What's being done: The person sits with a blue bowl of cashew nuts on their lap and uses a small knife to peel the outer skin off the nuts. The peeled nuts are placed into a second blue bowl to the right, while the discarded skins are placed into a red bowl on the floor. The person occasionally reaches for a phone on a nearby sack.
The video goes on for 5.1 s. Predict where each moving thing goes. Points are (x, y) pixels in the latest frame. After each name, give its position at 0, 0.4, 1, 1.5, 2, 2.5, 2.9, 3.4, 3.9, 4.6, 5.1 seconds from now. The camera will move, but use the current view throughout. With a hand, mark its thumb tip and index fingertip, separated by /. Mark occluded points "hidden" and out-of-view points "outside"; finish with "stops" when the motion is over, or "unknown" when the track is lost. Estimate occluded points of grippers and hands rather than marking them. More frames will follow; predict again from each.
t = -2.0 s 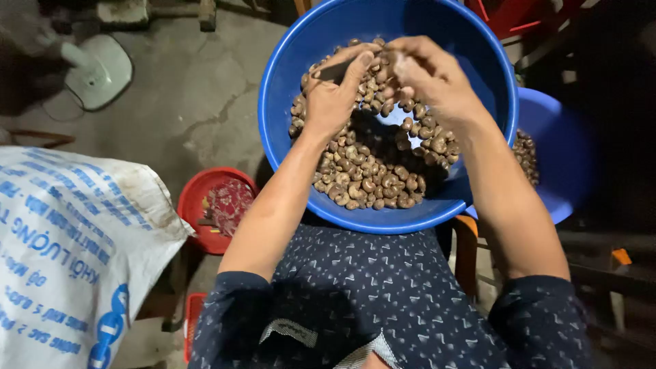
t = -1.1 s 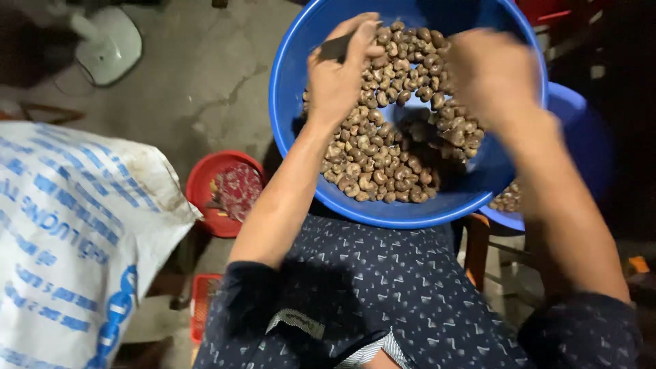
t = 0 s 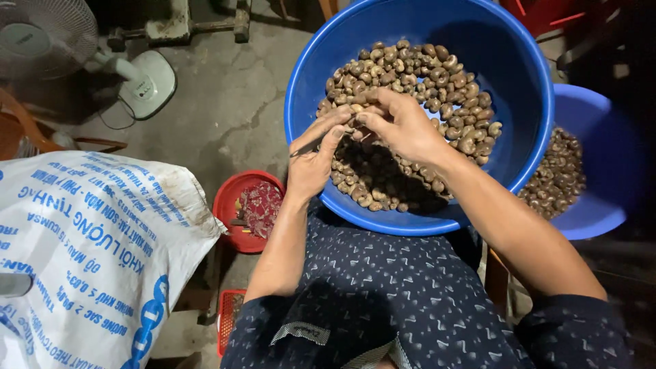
cashew nut: (356, 110) (359, 115) (358, 118) (355, 114) (368, 110) (599, 69) hidden hidden hidden hidden hidden
right hand: (357, 121)/(349, 100) (359, 126)/(355, 101) (357, 128)/(352, 108) (357, 122)/(351, 102) (371, 112)/(368, 108) (600, 65)/(611, 58) (417, 128)/(417, 110) (369, 132)/(368, 119) (363, 133)/(359, 108) (355, 136)/(351, 106) (360, 133)/(358, 105)

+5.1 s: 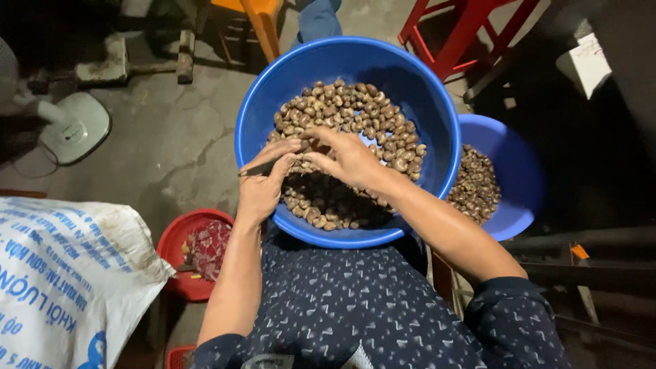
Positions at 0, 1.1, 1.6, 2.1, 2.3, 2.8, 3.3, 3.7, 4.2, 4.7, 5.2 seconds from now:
cashew nut: (305, 149) (311, 140) (484, 107) hidden hidden hidden hidden hidden hidden hidden hidden
cashew nut: hidden hidden hidden hidden hidden (303, 140) (301, 147) (305, 145) (303, 144) (317, 136) hidden
left hand: (295, 153)/(300, 147) (279, 148)/(283, 143) (278, 153)/(291, 155) (278, 147)/(287, 140) (280, 144)/(290, 140) (290, 155)/(296, 145) (286, 160)/(292, 149) (292, 158)/(298, 146) (296, 160)/(302, 150) (282, 154)/(290, 146) (279, 154)/(293, 153)
right hand: (307, 156)/(303, 132) (317, 147)/(302, 129) (486, 105)/(499, 92) (326, 176)/(331, 160) (325, 180)/(332, 180) (311, 147)/(303, 147) (306, 152)/(297, 154) (308, 155)/(308, 135) (308, 155)/(311, 138) (319, 142)/(320, 136) (480, 107)/(492, 96)

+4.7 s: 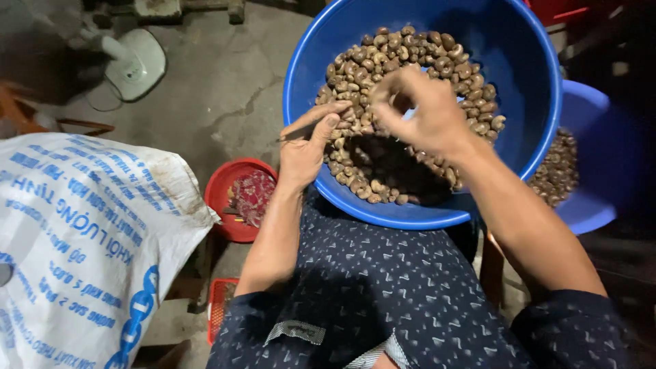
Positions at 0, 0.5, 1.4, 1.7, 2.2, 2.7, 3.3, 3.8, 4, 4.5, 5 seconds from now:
left hand: (334, 116)/(344, 107) (331, 117)/(346, 116) (338, 112)/(346, 105) (337, 114)/(347, 103) (347, 117)/(357, 106) (356, 126)/(360, 112) (353, 125)/(357, 113) (348, 117)/(355, 104) (348, 121)/(355, 108) (354, 118)/(357, 106) (341, 116)/(348, 105)
right hand: (378, 105)/(380, 97) (593, 71)/(616, 57) (389, 159)/(384, 149) (371, 124)/(365, 120) (367, 119)/(355, 95) (368, 120)/(353, 100) (365, 122)/(353, 101) (365, 119)/(358, 98) (362, 118)/(362, 93) (365, 116)/(368, 98) (362, 121)/(365, 106)

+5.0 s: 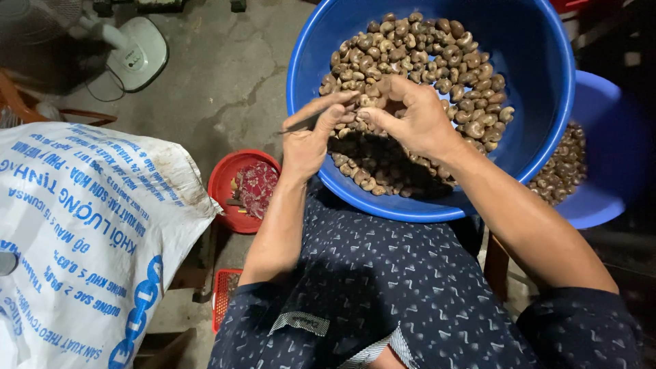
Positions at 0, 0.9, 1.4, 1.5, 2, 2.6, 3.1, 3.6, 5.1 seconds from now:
cashew nut: (367, 101) (364, 97) (365, 98) (367, 98) (368, 102) (481, 40) hidden hidden hidden
left hand: (345, 106)/(351, 95) (344, 113)/(353, 102) (346, 113)/(353, 102) (348, 114)/(355, 104) (352, 116)/(358, 104) (338, 111)/(351, 109) (337, 114)/(349, 100) (342, 108)/(349, 99) (329, 100)/(341, 87)
right hand: (365, 112)/(369, 96) (368, 104)/(369, 95) (371, 105)/(369, 91) (363, 111)/(368, 91) (363, 112)/(362, 90) (474, 43)/(482, 36) (616, 54)/(637, 37) (396, 134)/(411, 127) (361, 104)/(361, 91)

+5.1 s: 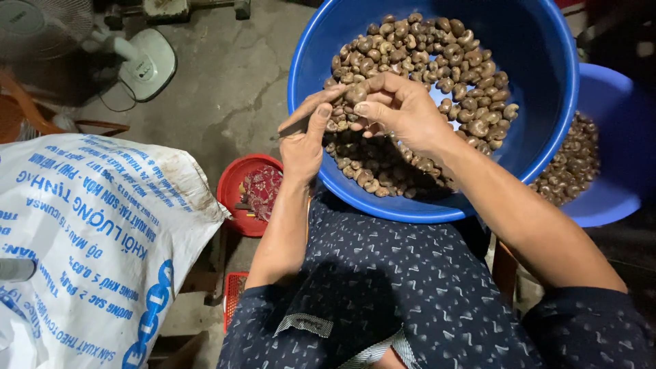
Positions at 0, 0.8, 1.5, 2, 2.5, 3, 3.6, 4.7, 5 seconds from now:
cashew nut: (357, 94) (354, 102) (356, 98) (359, 93) (355, 97) (632, 17) hidden hidden hidden
left hand: (326, 104)/(337, 91) (336, 107)/(343, 94) (334, 109)/(341, 95) (333, 110)/(342, 97) (337, 107)/(342, 92) (333, 110)/(344, 101) (336, 108)/(345, 99) (333, 106)/(343, 93) (339, 109)/(346, 98)
right hand: (359, 107)/(358, 93) (350, 117)/(355, 91) (355, 111)/(356, 99) (359, 108)/(353, 111) (359, 107)/(352, 122) (621, 23)/(620, 28) (525, 39)/(533, 25) (361, 108)/(357, 100) (362, 102)/(354, 88)

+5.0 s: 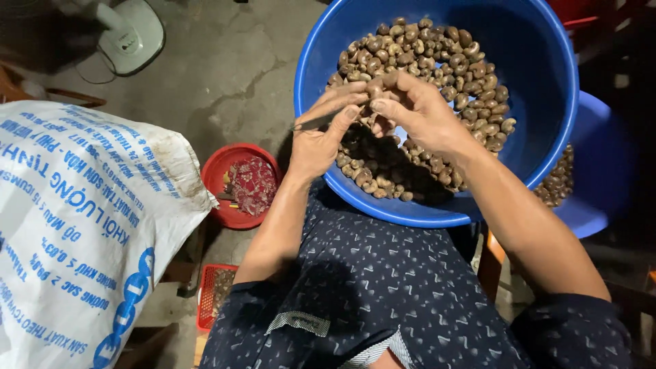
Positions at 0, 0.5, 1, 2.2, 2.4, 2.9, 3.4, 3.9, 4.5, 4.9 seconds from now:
small dark knife: (320, 120) (321, 121) (325, 119) (322, 120) (324, 119) (327, 123) (320, 119) (332, 119) (361, 129) (347, 122)
cashew nut: (375, 90) (370, 103) (370, 103) (374, 102) (377, 104) (379, 104) (637, 49) hidden hidden hidden
left hand: (357, 106)/(365, 96) (350, 113)/(363, 101) (352, 117)/(364, 104) (359, 103)/(365, 98) (360, 103)/(368, 98) (366, 108)/(371, 101) (351, 105)/(362, 102) (358, 112)/(364, 109) (369, 138)/(378, 121) (374, 114)/(380, 106)
right hand: (378, 102)/(370, 86) (377, 110)/(381, 98) (376, 114)/(383, 100) (372, 112)/(372, 85) (373, 114)/(373, 85) (374, 110)/(373, 92) (639, 47)/(646, 46) (551, 71)/(556, 56) (363, 130)/(366, 115) (413, 149)/(412, 127)

